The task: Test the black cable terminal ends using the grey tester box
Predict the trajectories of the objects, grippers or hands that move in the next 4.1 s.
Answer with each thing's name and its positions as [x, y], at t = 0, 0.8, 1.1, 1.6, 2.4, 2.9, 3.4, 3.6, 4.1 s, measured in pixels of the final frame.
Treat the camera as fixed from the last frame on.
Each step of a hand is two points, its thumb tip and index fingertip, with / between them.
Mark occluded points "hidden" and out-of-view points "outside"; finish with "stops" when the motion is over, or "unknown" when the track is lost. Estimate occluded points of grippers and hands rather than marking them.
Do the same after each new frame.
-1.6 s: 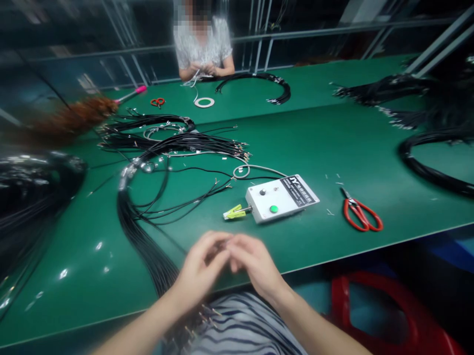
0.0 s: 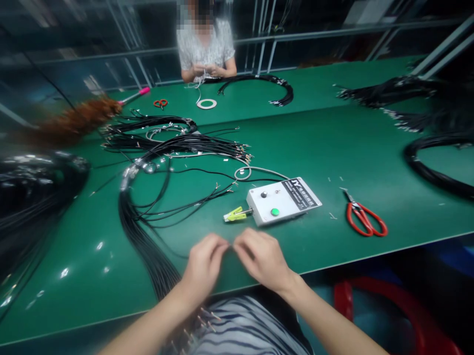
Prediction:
black cable with metal terminal: [167, 246] [163, 248] [162, 245] [165, 245] [166, 243] [161, 230] [158, 226] [154, 221] [149, 181]
small bunch of black cables: [178, 209] [178, 209] [178, 209] [178, 209] [178, 209] [178, 209] [178, 209] [180, 211] [162, 163]
left hand: [224, 244]/[229, 250] [220, 231]/[222, 236] [218, 221]/[220, 225] [219, 218]/[221, 223] [222, 218]/[224, 222] [217, 219]/[218, 224] [214, 217]/[210, 188] [199, 216]/[201, 208] [180, 153]/[175, 152]
right hand: [239, 244]/[238, 249] [235, 227]/[235, 221] [238, 221]/[236, 211] [239, 212]/[242, 214] [256, 212]/[250, 205] [281, 224]/[280, 223] [273, 256]/[266, 247] [268, 255]/[260, 247] [268, 253]/[261, 248]

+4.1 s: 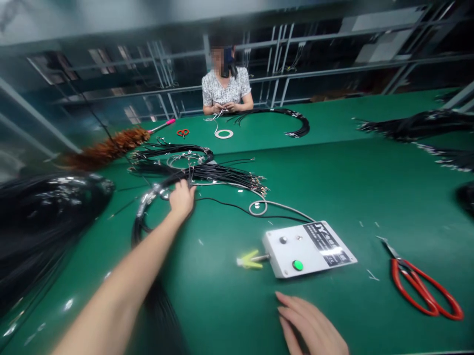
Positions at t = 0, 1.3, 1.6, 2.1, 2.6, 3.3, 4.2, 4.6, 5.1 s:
small bunch of black cables: [176, 192] [186, 223] stops
left hand: [194, 182]/[190, 181] [226, 300]/[230, 306] [225, 298]/[231, 307] [223, 294]/[227, 304] [224, 294]/[227, 306] [221, 288]/[220, 296] [226, 282]/[230, 287] [229, 283]/[233, 293] [230, 262]/[232, 270]
right hand: [287, 318]/[278, 310] [246, 306]/[239, 302] [248, 286]/[240, 289] [234, 297]/[236, 295] [230, 290]/[230, 293] [219, 283]/[222, 283] [240, 285]/[236, 292] [232, 286]/[239, 296] [254, 257]/[249, 257]

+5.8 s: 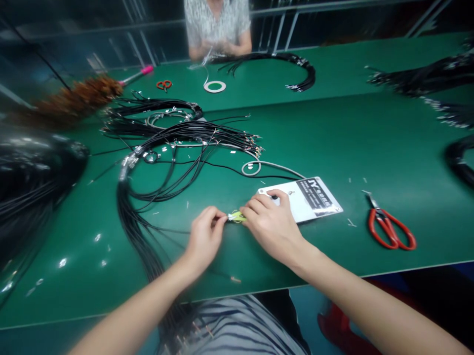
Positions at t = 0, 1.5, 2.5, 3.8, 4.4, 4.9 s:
black cable with metal terminal: [163, 230] [149, 187] hidden hidden hidden hidden
left hand: [224, 216]/[226, 223] [176, 132]/[171, 121] [228, 261]/[235, 270] [223, 262]/[227, 269] [225, 258]/[225, 266] [226, 250]/[231, 241]
right hand: [245, 212]/[243, 214] [228, 289]/[222, 297] [247, 249]/[241, 252] [230, 260]/[236, 270] [234, 254]/[233, 256] [225, 250]/[228, 255]

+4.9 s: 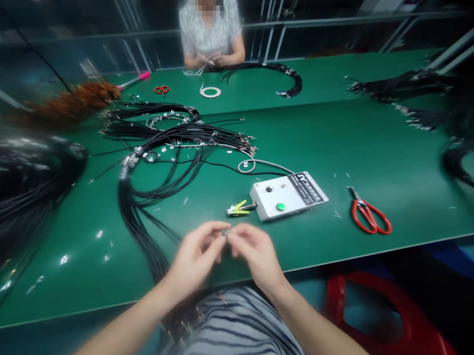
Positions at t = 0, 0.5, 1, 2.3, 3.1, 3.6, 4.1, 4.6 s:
black cable with metal terminal: [163, 228] [166, 229] [166, 232] [167, 231] [165, 233] [151, 218] [155, 175] hidden
left hand: [227, 236]/[231, 229] [226, 230]/[227, 232] [224, 233]/[231, 239] [224, 211]/[226, 217] [222, 212]/[223, 216] [204, 179]/[202, 178] [187, 139]/[186, 135] [202, 300]/[198, 304]
right hand: [226, 235]/[229, 241] [233, 232]/[233, 239] [233, 235]/[232, 237] [244, 205]/[243, 210] [290, 221]/[288, 223] [279, 245]/[273, 236] unknown

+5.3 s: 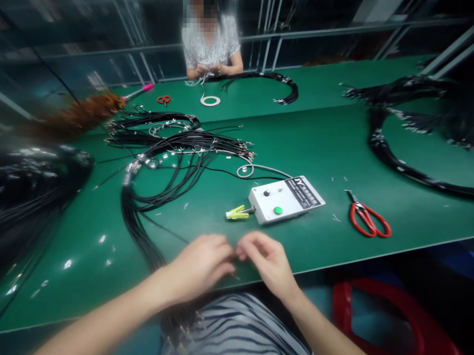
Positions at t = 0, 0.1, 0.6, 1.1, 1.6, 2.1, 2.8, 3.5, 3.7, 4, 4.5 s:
left hand: [233, 266]/[234, 265] [231, 273]/[232, 270] [226, 248]/[234, 252] [224, 244]/[228, 247] [222, 241]/[230, 231] [226, 238]/[228, 241] [224, 241]/[230, 252] [218, 215]/[221, 223] [220, 214]/[224, 222] stops
right hand: [241, 240]/[242, 251] [244, 238]/[245, 248] [240, 243]/[239, 245] [235, 243]/[234, 242] [226, 238]/[224, 243] [231, 239]/[232, 248] [233, 240]/[235, 245] [241, 210]/[246, 214] [241, 208]/[246, 214] [243, 208]/[245, 214] [282, 217]/[276, 211]

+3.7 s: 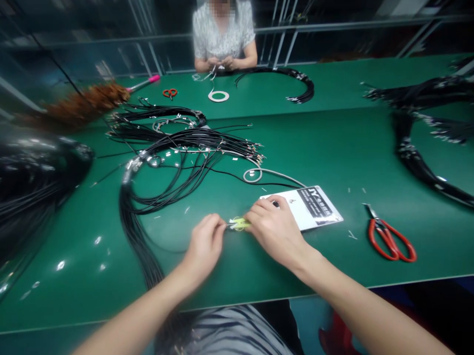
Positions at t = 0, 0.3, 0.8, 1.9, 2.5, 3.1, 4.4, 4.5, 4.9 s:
black cable with metal terminal: [161, 248] [163, 245] [163, 246] [158, 184] hidden hidden hidden hidden hidden
black cable with metal terminal: hidden hidden hidden hidden [144, 261] [138, 253] [159, 241] [160, 242] [162, 244]
left hand: [223, 224]/[227, 232] [226, 223]/[229, 231] [226, 224]/[230, 231] [191, 135]/[185, 130] [189, 333]/[186, 333] [215, 274]/[220, 276] [226, 245]/[228, 252] [226, 246]/[228, 253] [227, 250]/[235, 237]
right hand: [246, 218]/[251, 225] [248, 218]/[250, 224] [294, 235]/[287, 227] [277, 263]/[269, 256] [273, 266]/[266, 260] [240, 279]/[230, 272] [239, 242]/[234, 243] [240, 240]/[234, 243] [229, 245]/[226, 248]

